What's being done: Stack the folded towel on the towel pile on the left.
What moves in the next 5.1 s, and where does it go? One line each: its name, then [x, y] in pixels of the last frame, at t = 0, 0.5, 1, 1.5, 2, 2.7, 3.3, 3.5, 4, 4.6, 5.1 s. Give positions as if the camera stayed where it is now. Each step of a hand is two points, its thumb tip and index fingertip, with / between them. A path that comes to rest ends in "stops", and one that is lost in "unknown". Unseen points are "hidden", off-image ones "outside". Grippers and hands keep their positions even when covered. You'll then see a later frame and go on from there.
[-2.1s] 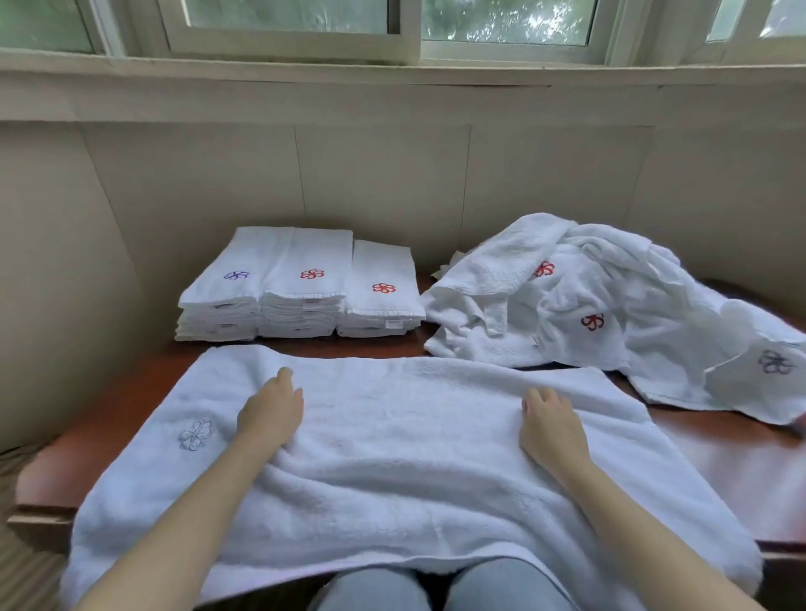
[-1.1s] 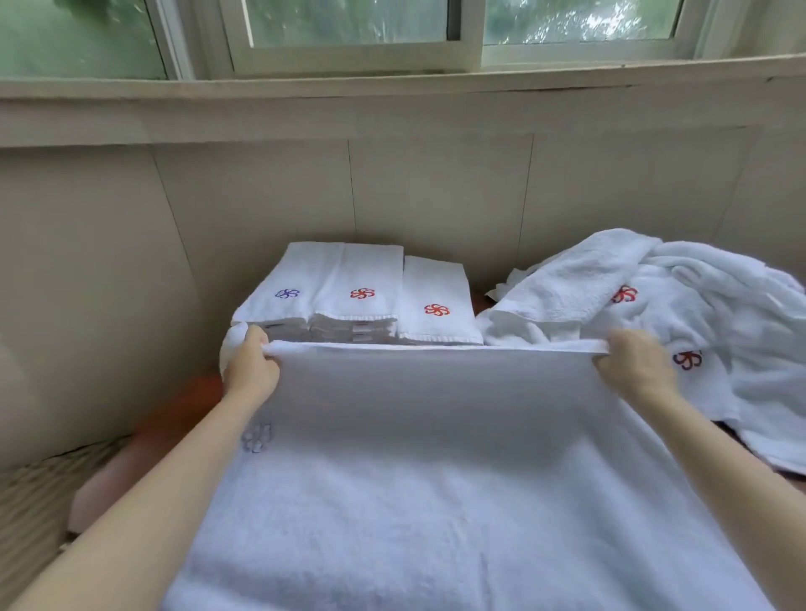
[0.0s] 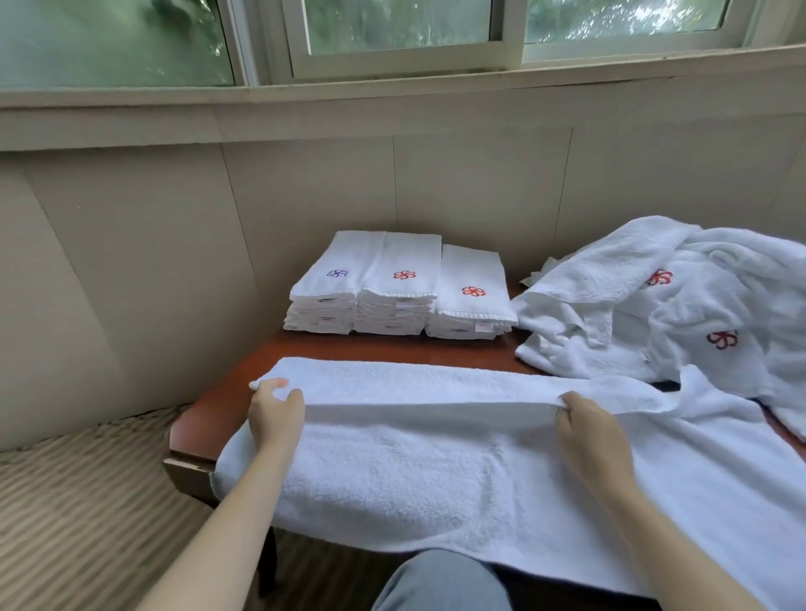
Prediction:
white towel with purple flower: [491, 460] [505, 470] [519, 468] [521, 457] [546, 483] [532, 480] [488, 464] [479, 447] [494, 447] [468, 416] [459, 394]
left hand: [288, 394]/[287, 381] [350, 407]/[360, 389] [670, 455]/[665, 394] [628, 445]/[663, 449] [626, 432]/[616, 407] [606, 451]/[584, 402] [417, 399]/[400, 373] [412, 382]/[398, 360] [339, 471]/[341, 415] [226, 439]/[238, 418] [295, 347]/[289, 362]
right hand: [570, 409]/[562, 415] [619, 434]/[615, 398] [744, 453]/[735, 432] [754, 353]/[723, 397] outside/[790, 390] outside [545, 396]/[558, 375] [543, 390]/[557, 372] [381, 523]/[365, 458] [496, 402]/[487, 391] [492, 360]/[499, 364]

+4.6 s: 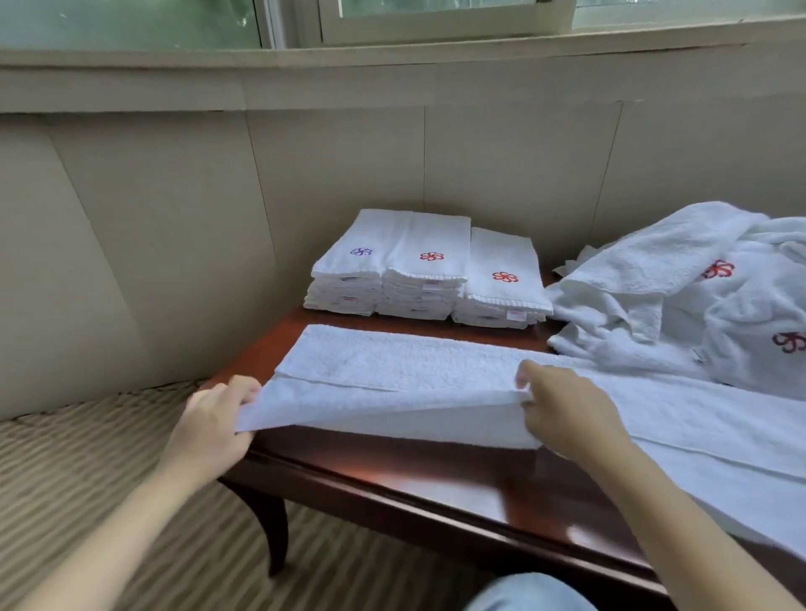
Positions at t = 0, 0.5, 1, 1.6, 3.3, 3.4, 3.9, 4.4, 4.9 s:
white towel with purple flower: [504, 409] [488, 384] [511, 395] [557, 442] [605, 435] [594, 442] [666, 445] [747, 481] [736, 483]
left hand: [243, 417]/[256, 395] [315, 326]/[308, 341] [434, 339]/[436, 334] [504, 377]/[512, 373] [392, 329]/[379, 323] [466, 326]/[472, 307] [534, 375]/[544, 360] [608, 402]/[560, 378] [622, 427]/[553, 388]
right hand: [535, 395]/[524, 383] [525, 351]/[531, 355] [578, 370]/[587, 365] outside [516, 380]/[507, 377] [590, 338]/[568, 345] [714, 402]/[703, 397] outside outside

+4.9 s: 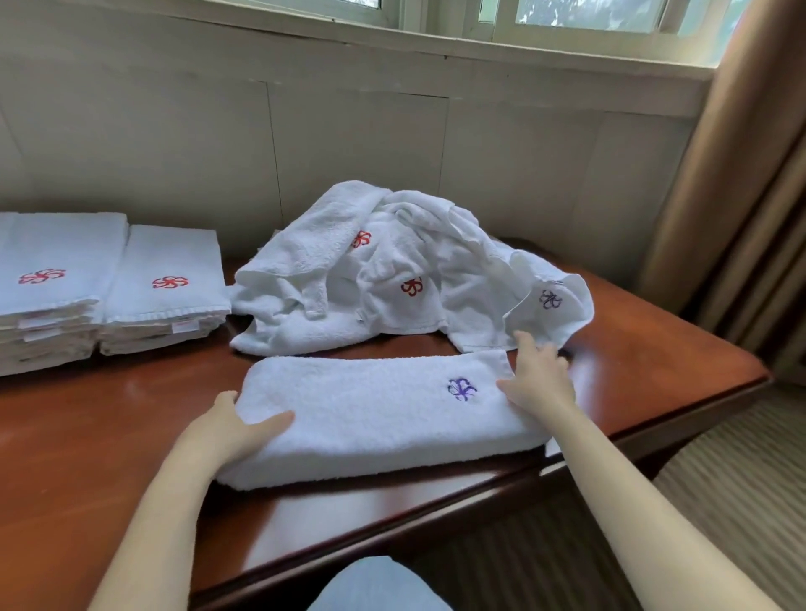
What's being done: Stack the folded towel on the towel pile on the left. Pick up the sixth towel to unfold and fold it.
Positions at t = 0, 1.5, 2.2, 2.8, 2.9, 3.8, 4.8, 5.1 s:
white towel with purple flower: [384, 416] [273, 464] [204, 272] [195, 262] [191, 257] [163, 250] [170, 251] [170, 251]
white towel with purple flower: [514, 302] [514, 302] [514, 302] [514, 302] [514, 302] [514, 302] [499, 298] [458, 349]
left hand: [291, 410]/[234, 393] [184, 404]/[178, 340] [144, 268]/[112, 266] [147, 265]/[140, 251] [173, 293]/[158, 268] [177, 306]/[184, 300] [492, 316]/[495, 324] [449, 332]/[471, 324]
right hand: [507, 382]/[517, 344] [266, 372]/[240, 347] [200, 249]/[212, 246] [187, 241]/[193, 228] [184, 241]/[199, 232] [245, 288]/[243, 293] [502, 329]/[509, 328] [459, 375]/[464, 391]

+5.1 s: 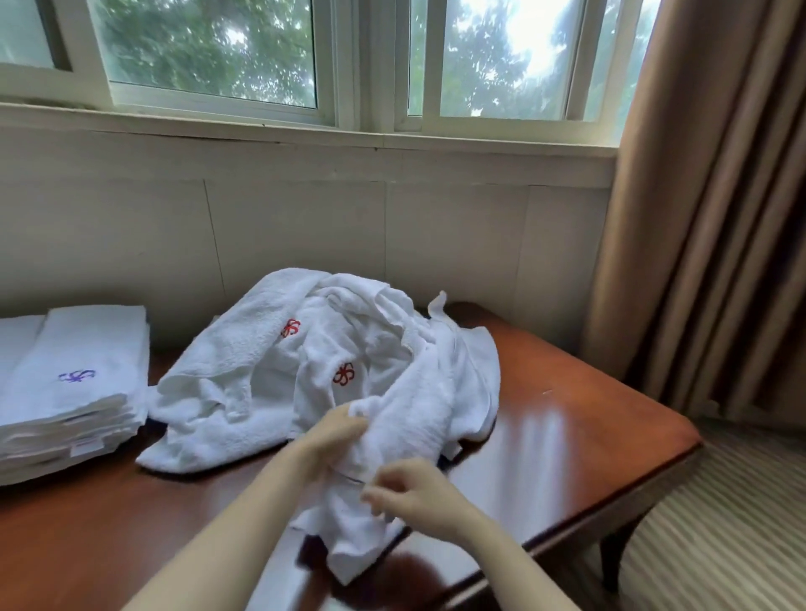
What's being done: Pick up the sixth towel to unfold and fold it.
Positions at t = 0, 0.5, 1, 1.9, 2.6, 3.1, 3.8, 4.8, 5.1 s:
white towel with purple flower: [397, 435] [268, 501] [239, 553] outside [190, 607] [145, 609] [177, 608] [182, 597] outside
left hand: [365, 435]/[388, 423] outside outside outside outside outside outside outside outside
right hand: [365, 492]/[371, 510] [291, 544]/[287, 531] [129, 603]/[143, 578] outside [212, 477]/[208, 484] [160, 519]/[173, 480] outside outside outside

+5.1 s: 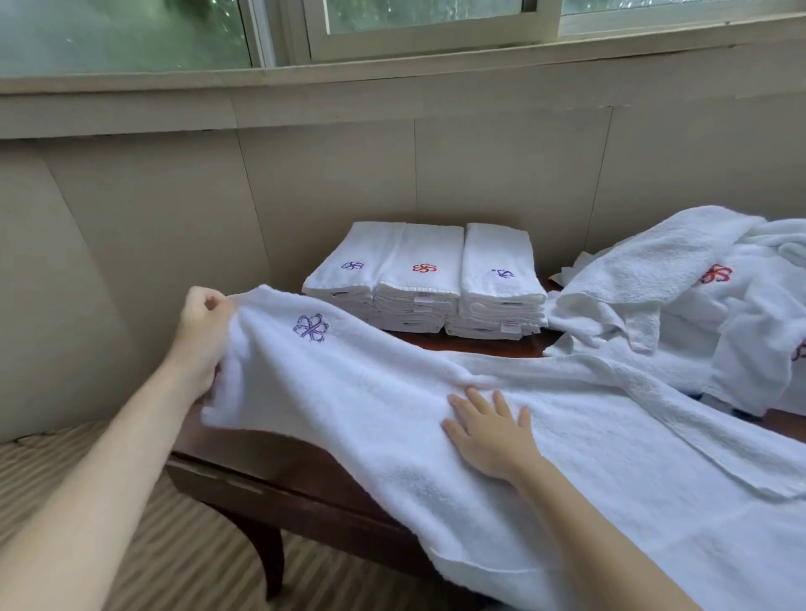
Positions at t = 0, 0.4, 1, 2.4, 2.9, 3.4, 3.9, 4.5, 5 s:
white towel with purple flower: [529, 460] [513, 475] [524, 503] [508, 463] [509, 471] [559, 489] [569, 502] [510, 470] [503, 467]
left hand: [227, 303]/[229, 304] [256, 396]/[251, 390] [414, 381]/[423, 361] [299, 402]/[319, 405] [544, 421]/[547, 411] [700, 436]/[675, 449] [718, 470]/[706, 474] [480, 416]/[470, 385] [440, 388]/[436, 381]
right hand: [445, 415]/[449, 391] [504, 401]/[503, 389] [785, 488]/[770, 461] [687, 448]/[685, 441] outside outside outside [792, 446]/[782, 420] [594, 408]/[589, 386]

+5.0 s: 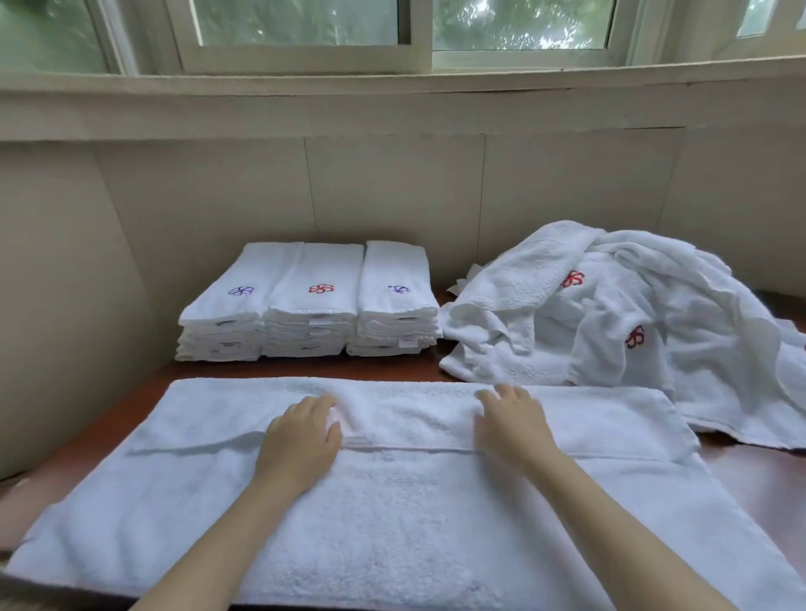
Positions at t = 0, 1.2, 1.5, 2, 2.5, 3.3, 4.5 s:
white towel with purple flower: [403, 485] [352, 476] [362, 481] [400, 482] [434, 491] [379, 485] [375, 418]
left hand: [334, 414]/[333, 405] [237, 389]/[226, 373] [238, 400]/[222, 384] [359, 434]/[350, 410] [475, 422]/[466, 394] [145, 589]/[198, 532] [218, 376]/[236, 354]
right hand: [481, 411]/[478, 390] [356, 425]/[363, 394] [356, 420]/[363, 396] [422, 422]/[420, 402] [602, 419]/[624, 404] outside/[260, 559] [394, 372]/[411, 370]

